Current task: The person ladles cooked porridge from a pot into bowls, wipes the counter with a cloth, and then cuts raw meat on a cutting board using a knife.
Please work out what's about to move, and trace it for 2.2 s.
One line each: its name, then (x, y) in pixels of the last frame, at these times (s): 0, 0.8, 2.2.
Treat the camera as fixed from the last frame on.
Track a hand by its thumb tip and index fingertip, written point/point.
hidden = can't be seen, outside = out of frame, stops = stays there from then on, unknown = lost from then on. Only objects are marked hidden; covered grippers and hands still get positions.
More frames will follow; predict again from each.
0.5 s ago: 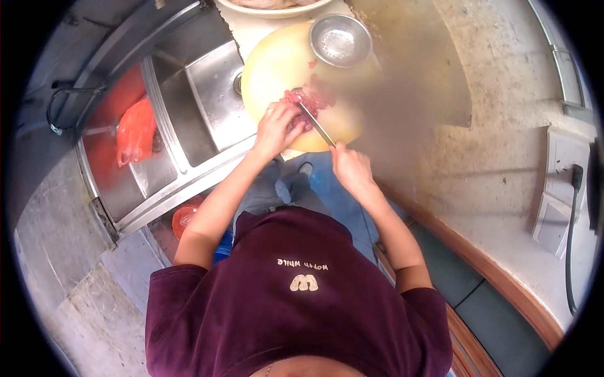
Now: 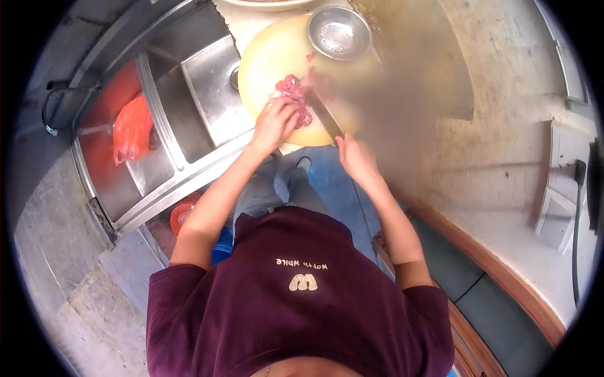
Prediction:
kitchen knife: (326, 117) (311, 112) (342, 97)
raw red meat pieces: (297, 100) (296, 90) (313, 106)
left hand: (299, 116)/(297, 110) (270, 97)/(271, 90) (322, 87)/(323, 83)
right hand: (340, 141)/(347, 143) (328, 135)/(335, 136) (349, 116)/(354, 117)

